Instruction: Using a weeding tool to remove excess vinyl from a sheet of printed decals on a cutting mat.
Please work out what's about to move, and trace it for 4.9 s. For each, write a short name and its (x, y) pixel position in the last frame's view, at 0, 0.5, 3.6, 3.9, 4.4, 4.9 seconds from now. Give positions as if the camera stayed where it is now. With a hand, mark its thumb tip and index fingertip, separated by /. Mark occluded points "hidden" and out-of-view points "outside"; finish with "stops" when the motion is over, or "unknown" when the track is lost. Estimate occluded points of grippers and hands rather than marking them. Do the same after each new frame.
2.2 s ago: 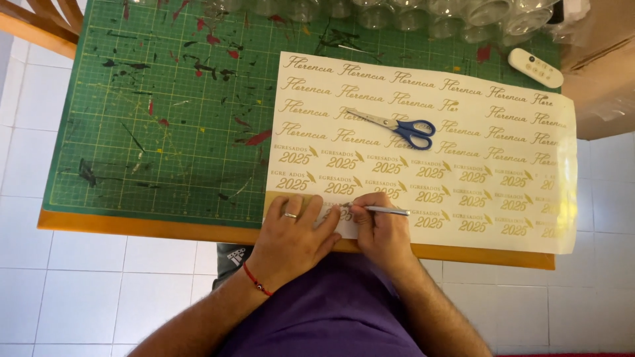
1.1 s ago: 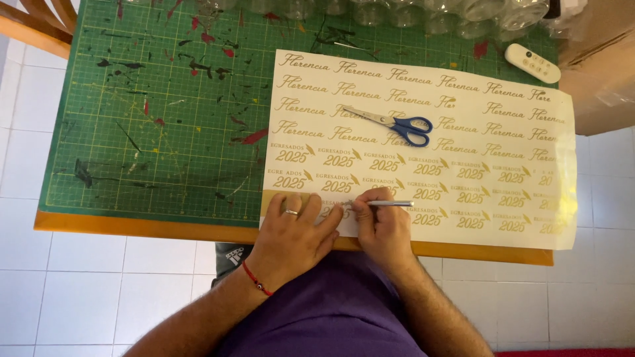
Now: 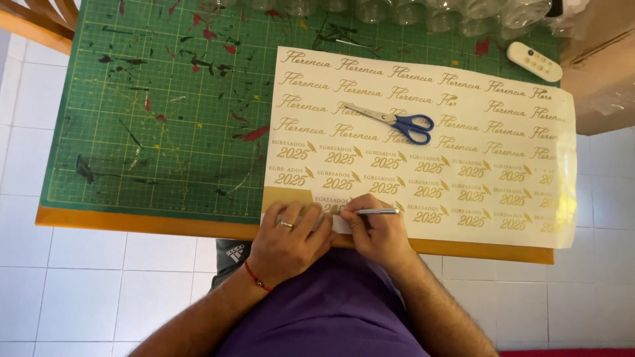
silver craft knife: (371, 211) (386, 193) (401, 225) (433, 231) (438, 215) (427, 230)
left hand: (336, 228)/(327, 219) (334, 230)/(327, 218) outside (272, 175)/(281, 187) (315, 215)/(305, 187) (331, 219)/(319, 194)
right hand: (341, 213)/(347, 210) (358, 193)/(359, 199) (377, 216)/(384, 214) (412, 209)/(406, 202) (420, 212)/(424, 191) (407, 213)/(407, 205)

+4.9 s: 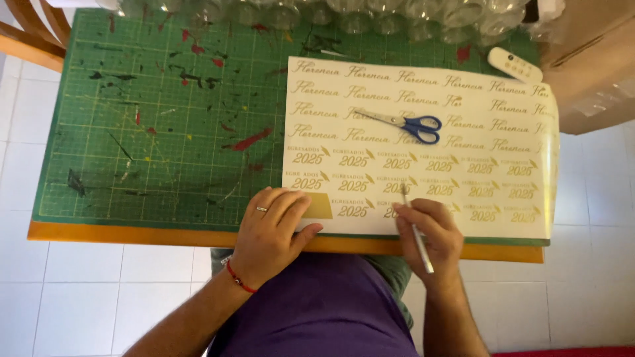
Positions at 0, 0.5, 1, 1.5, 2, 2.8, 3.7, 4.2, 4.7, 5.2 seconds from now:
silver craft knife: (417, 233) (372, 228) (367, 224) (368, 224) (368, 224) (369, 225) (365, 223) (354, 188) (343, 198) (330, 198)
left hand: (323, 225)/(311, 200) (320, 237)/(312, 226) (314, 240)/(306, 230) (310, 235)/(303, 230) (332, 231)/(325, 210) (320, 210)/(320, 196) (323, 228)/(320, 207) (314, 225)/(317, 206) stops
right hand: (397, 217)/(397, 209) (350, 219)/(358, 217) (349, 217)/(355, 216) (348, 216)/(356, 216) (351, 213)/(355, 217) (345, 214)/(354, 215) (346, 213)/(353, 214) (372, 268)/(354, 185) (343, 198)/(329, 192) (344, 200)/(328, 195)

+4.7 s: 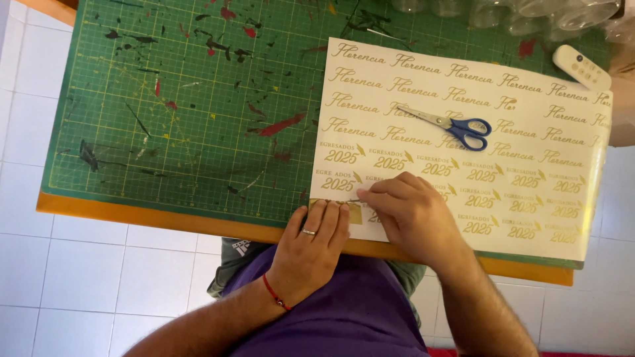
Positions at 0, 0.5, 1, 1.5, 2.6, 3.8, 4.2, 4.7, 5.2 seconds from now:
silver craft knife: (375, 202) (359, 200) (354, 201) (351, 202) hidden (326, 199) (331, 200) stops
gold excess vinyl piece: (337, 209) (337, 209) (337, 210) (336, 209) (328, 205) stops
right hand: (374, 202)/(360, 194) (374, 204)/(357, 196) (368, 203)/(353, 197) (363, 203)/(352, 199) (357, 202)/(338, 198) (344, 197)/(327, 194) (352, 201)/(334, 199) stops

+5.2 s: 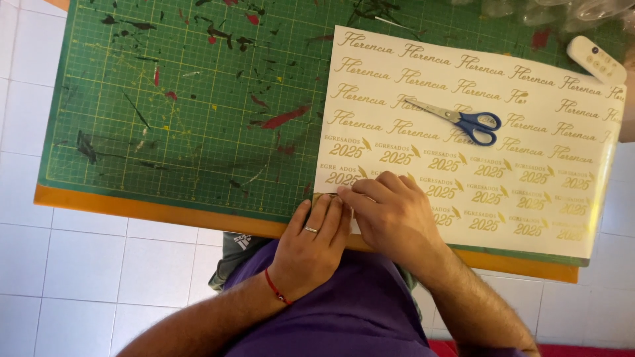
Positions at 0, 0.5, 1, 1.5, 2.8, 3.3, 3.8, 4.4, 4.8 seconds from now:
right hand: (358, 195)/(340, 193) (358, 195)/(340, 192) (356, 197)/(340, 193) (356, 195)/(340, 192) (347, 195)/(332, 190) (337, 201)/(330, 190) (364, 197)/(346, 196) (361, 197)/(344, 193) (358, 196)/(343, 194)

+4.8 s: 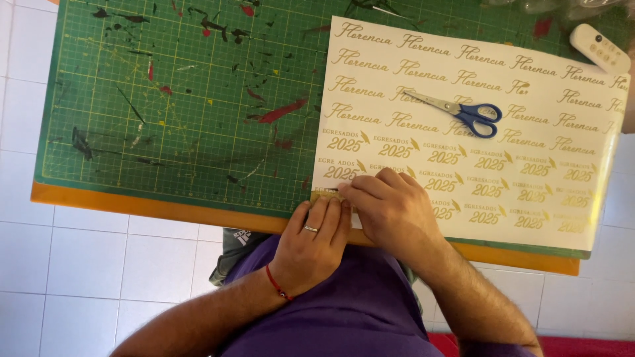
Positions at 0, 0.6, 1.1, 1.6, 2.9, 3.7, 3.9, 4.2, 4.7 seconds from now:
silver craft knife: (337, 189) (346, 191) (346, 190) (344, 189) (332, 189) (345, 181) (337, 164) (369, 178) (370, 178)
gold excess vinyl piece: (331, 197) (336, 198) (337, 198) (336, 198) (329, 200) (328, 203) (331, 205) (339, 206) (340, 209)
left hand: (340, 220)/(348, 203) (343, 216)/(348, 203) (341, 218)/(346, 206) (343, 221)/(344, 209) (345, 223)/(346, 212) (346, 220)/(346, 215) stops
right hand: (357, 190)/(342, 189) (367, 194)/(349, 190) (367, 192)/(349, 189) (361, 190)/(353, 195) (350, 189)/(342, 197) (335, 192)/(340, 178) (320, 187)/(343, 168) (359, 184)/(361, 174) (363, 194)/(360, 182)

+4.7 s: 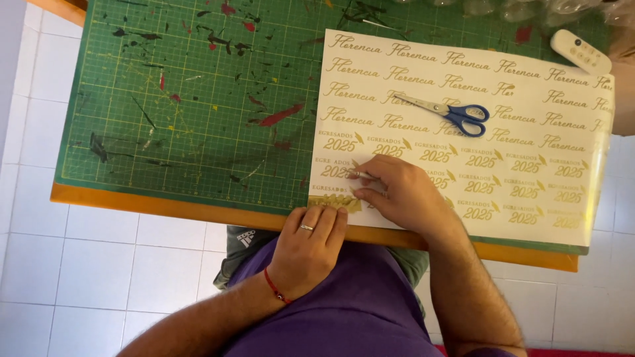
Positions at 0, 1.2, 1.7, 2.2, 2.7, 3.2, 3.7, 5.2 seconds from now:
silver craft knife: (364, 176) (363, 178) (334, 178) (336, 168) (336, 167) (336, 168) (336, 168) (331, 167)
left hand: (339, 215)/(343, 211) (356, 229)/(346, 208) (352, 231)/(341, 208) (352, 231)/(339, 213) (352, 232)/(341, 218) (353, 230)/(346, 218) (357, 230)/(352, 225) (353, 233)/(357, 230)
right hand: (358, 191)/(355, 180) (357, 193)/(356, 179) (330, 188)/(331, 179) (326, 191)/(331, 186) (325, 192)/(332, 187) (325, 192)/(331, 188) (325, 191)/(337, 187) (320, 200)/(333, 186)

